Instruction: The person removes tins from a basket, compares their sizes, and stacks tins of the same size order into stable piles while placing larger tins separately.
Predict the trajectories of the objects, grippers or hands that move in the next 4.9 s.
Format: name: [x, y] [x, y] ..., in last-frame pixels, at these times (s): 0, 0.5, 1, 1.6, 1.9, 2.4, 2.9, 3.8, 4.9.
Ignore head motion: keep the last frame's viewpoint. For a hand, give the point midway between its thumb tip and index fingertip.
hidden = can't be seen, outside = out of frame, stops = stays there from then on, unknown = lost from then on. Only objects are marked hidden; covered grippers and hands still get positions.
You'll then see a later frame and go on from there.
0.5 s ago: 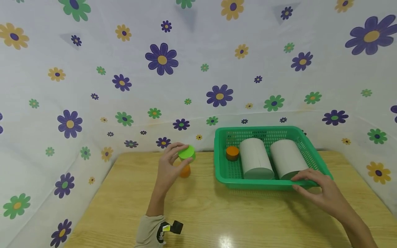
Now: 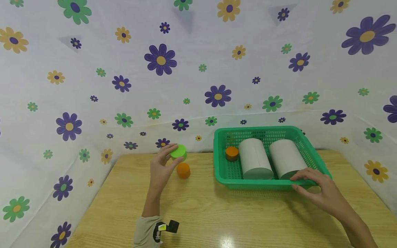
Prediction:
small green tin: [179, 153] [178, 154] [179, 160] [181, 164] stops
left hand: [182, 151] [181, 153] [182, 157] [183, 162] [184, 162] [184, 162] [185, 161] [193, 156] [224, 155]

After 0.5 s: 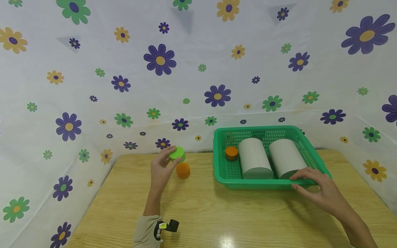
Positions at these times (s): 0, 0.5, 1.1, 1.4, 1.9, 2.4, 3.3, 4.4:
small green tin: [177, 154] [179, 160] [180, 164] stops
left hand: [180, 153] [181, 157] [183, 161] [183, 162] [184, 162] [184, 161] [193, 156] [224, 154]

